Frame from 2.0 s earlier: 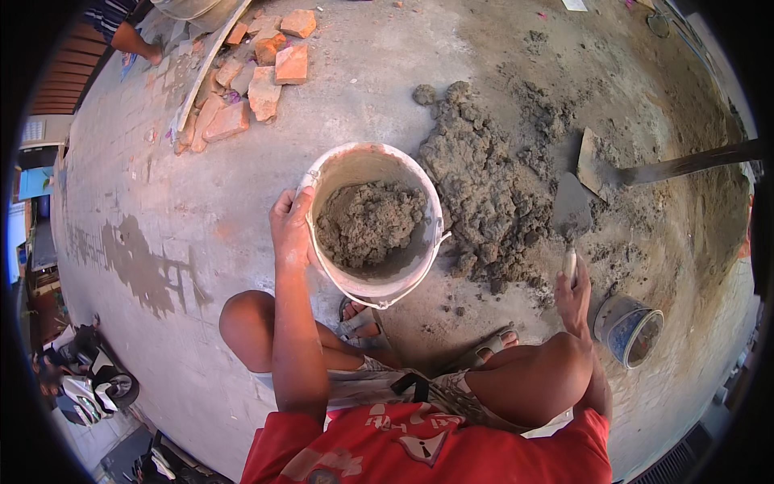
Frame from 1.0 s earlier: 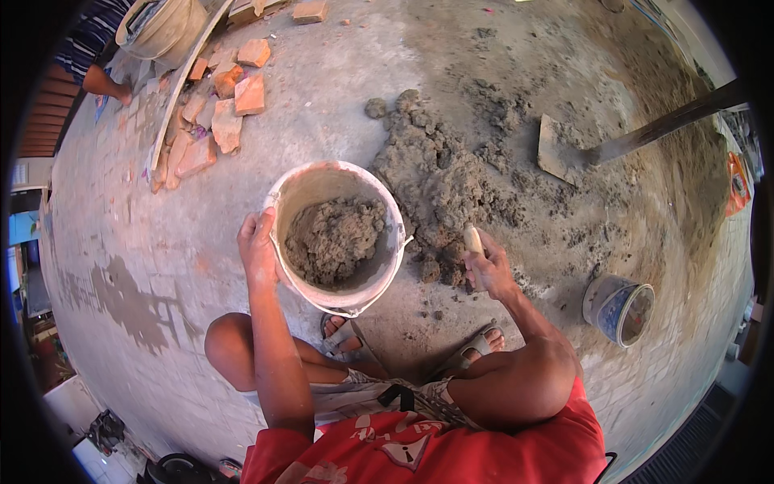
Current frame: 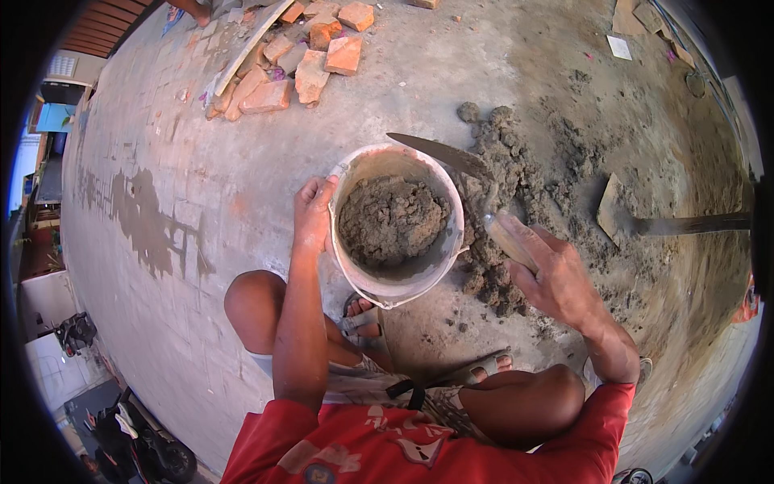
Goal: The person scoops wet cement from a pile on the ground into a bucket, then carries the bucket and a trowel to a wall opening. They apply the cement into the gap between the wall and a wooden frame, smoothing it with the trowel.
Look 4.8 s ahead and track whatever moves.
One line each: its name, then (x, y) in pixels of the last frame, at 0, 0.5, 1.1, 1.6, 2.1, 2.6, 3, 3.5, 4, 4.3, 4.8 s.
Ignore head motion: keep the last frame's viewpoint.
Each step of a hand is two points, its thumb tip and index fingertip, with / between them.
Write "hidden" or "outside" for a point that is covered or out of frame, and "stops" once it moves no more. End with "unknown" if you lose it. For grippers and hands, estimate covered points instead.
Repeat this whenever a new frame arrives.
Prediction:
wooden-handled trowel: (466, 173) (423, 226) (629, 167) (566, 202) (520, 208) (529, 224) (552, 228) (415, 219) (578, 310) (494, 297) (485, 252)
left hand: (333, 177)/(331, 198) (346, 174)/(346, 192) (344, 172)/(340, 188) (340, 173)/(336, 189) (341, 169)/(335, 186) (342, 170)/(337, 190) (346, 171)/(343, 189) (334, 170)/(339, 186) (326, 177)/(328, 192) stops
right hand: (518, 269)/(506, 219) (473, 276)/(456, 245) (626, 201)/(633, 192) (571, 219)/(571, 210) (521, 229)/(523, 212) (532, 243)/(531, 227) (563, 263)/(559, 235) (473, 272)/(458, 241) (560, 346)/(568, 337) (488, 315)/(491, 302) (485, 278)/(485, 260)

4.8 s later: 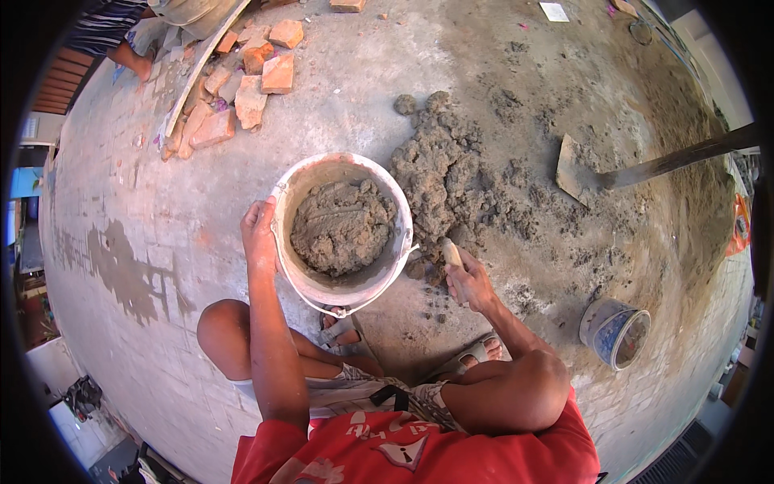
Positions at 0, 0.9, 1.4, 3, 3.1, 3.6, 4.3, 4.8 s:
white plastic cement bucket: (341, 230) (346, 229) (322, 238) (335, 231) (335, 231) (325, 235) stops
wooden-handled trowel: (445, 242) (387, 203) (556, 231) (469, 198) (464, 193) (444, 171) (427, 237) (434, 218)
left hand: (269, 197)/(275, 213) (274, 190)/(281, 211) (275, 219)/(255, 221) (274, 199)/(265, 201) (271, 199)/(266, 201) (247, 200)/(272, 200) (257, 202)/(259, 203) (265, 203)/(260, 204)
right hand: (450, 268)/(448, 250) (425, 265)/(412, 229) (549, 280)/(559, 260) (487, 252)/(488, 207) (483, 254)/(485, 206) (477, 254)/(476, 212) (428, 258)/(429, 257) (432, 244)/(441, 230)

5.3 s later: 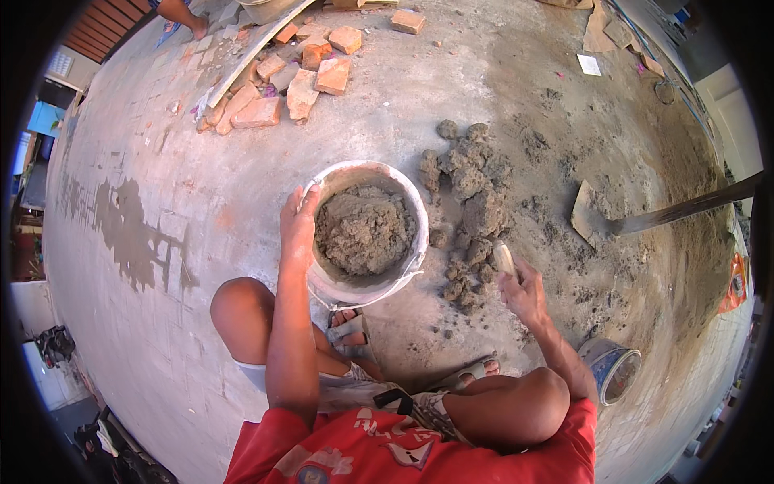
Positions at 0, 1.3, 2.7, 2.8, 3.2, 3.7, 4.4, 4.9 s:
wooden-handled trowel: (497, 242) (339, 221) (337, 230) (308, 226) (302, 210) (328, 199) (309, 202) (338, 223)
left hand: (313, 186)/(301, 189) (300, 178)/(298, 187) (258, 185)/(239, 168) (255, 196)/(237, 179) (262, 193)/(243, 177) (275, 175)/(258, 158) (258, 186)/(245, 172) (285, 173)/(270, 158)
right hand: (502, 276)/(502, 259) (404, 245)/(394, 230) (406, 245)/(391, 233) (405, 242)/(385, 229) (380, 209)/(373, 210) (382, 203)/(381, 205) (393, 206)/(387, 203) (384, 233)/(385, 233)

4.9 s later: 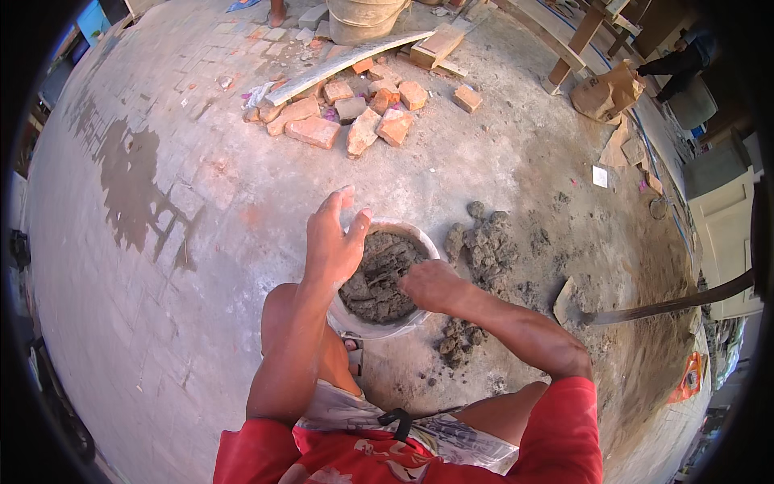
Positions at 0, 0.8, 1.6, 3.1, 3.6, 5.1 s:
wooden-handled trowel: (389, 273) (392, 269) (385, 258) (409, 269) (401, 254) (401, 254)
left hand: (357, 216)/(340, 196) (356, 213)/(340, 196) (328, 280)/(321, 262) outside (120, 345)/(126, 344) (416, 76)/(413, 98)
right hand: (416, 290)/(415, 290) (422, 283)/(424, 279) (407, 289)/(403, 286) (400, 310)/(398, 307) (462, 302)/(464, 311) (446, 106)/(445, 96)

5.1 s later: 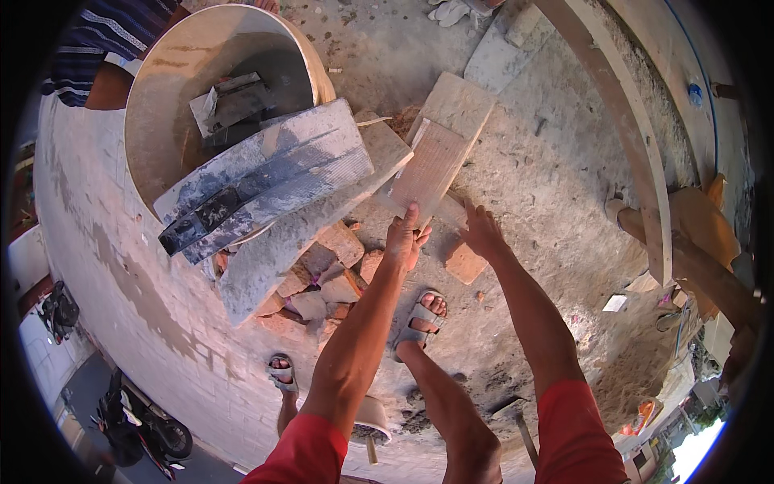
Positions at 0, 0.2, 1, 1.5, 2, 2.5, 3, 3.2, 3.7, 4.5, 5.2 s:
white plastic cement bucket: (369, 422) (369, 422) (369, 422) (369, 422) (369, 422) (357, 424) (362, 445) (320, 449) (158, 310) (61, 214) (50, 180)
short narrow wooden plank: (450, 211) (459, 227) (386, 396) (221, 397) (170, 411) (183, 444) (189, 447) (195, 456) (92, 366) (65, 318) (23, 245)
wide pinkish-tan board: (438, 151) (442, 151) (422, 173) (422, 173) (422, 173) (422, 173) (422, 173) hidden hidden hidden hidden
left hand: (414, 205)/(414, 210) (420, 206)/(428, 212) (419, 359)/(437, 349) (228, 399)/(215, 374) (169, 411)/(167, 407) (187, 450)/(179, 443) (202, 458)/(200, 455) (208, 452)/(208, 452) (107, 373)/(105, 372) (74, 319)/(76, 321) (26, 244)/(28, 243)
right hand: (462, 235)/(468, 199) (470, 254)/(483, 223) (424, 431)/(412, 416) outside (334, 449)/(337, 444) (368, 437)/(363, 440) (372, 449)/(372, 444) (303, 441)/(305, 434) (140, 341)/(145, 333) (46, 210)/(46, 212) (42, 179)/(40, 182)

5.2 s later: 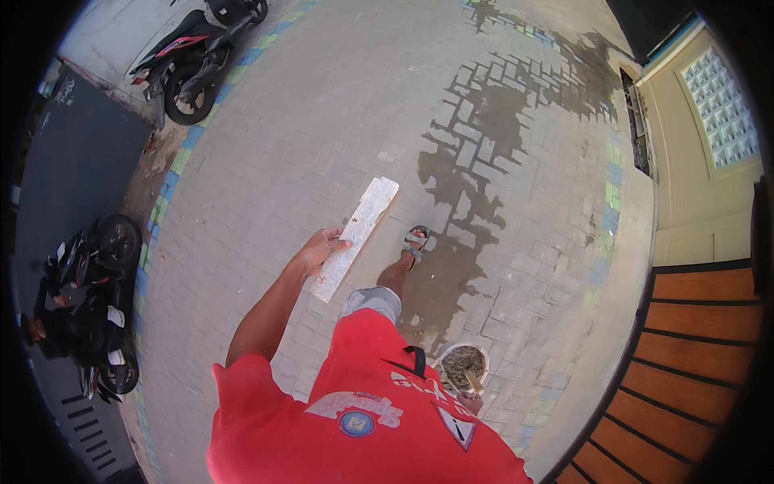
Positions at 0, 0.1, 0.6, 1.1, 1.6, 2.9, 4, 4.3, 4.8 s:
white plastic cement bucket: (462, 369) (473, 345) (547, 244) (590, 162) (604, 121) (619, 79) (620, 94) stops
short narrow wooden plank: (353, 238) (389, 192) (439, 106) (505, 58) (561, 24) (639, 58) (641, 90) (639, 92) (637, 96)
left hand: (351, 244)/(354, 235) (393, 194)/(394, 188) (434, 104)/(435, 100) (503, 56)/(499, 55) (561, 23)/(559, 23) (637, 54)/(638, 57) (641, 90)/(641, 90) (640, 93)/(640, 94) (637, 97)/(637, 97)
right hand: (474, 396)/(472, 398) (490, 371)/(487, 371) (547, 262)/(546, 260) (602, 175)/(603, 172) (619, 132)/(619, 130) (623, 79)/(623, 78) (628, 89)/(625, 87) stops

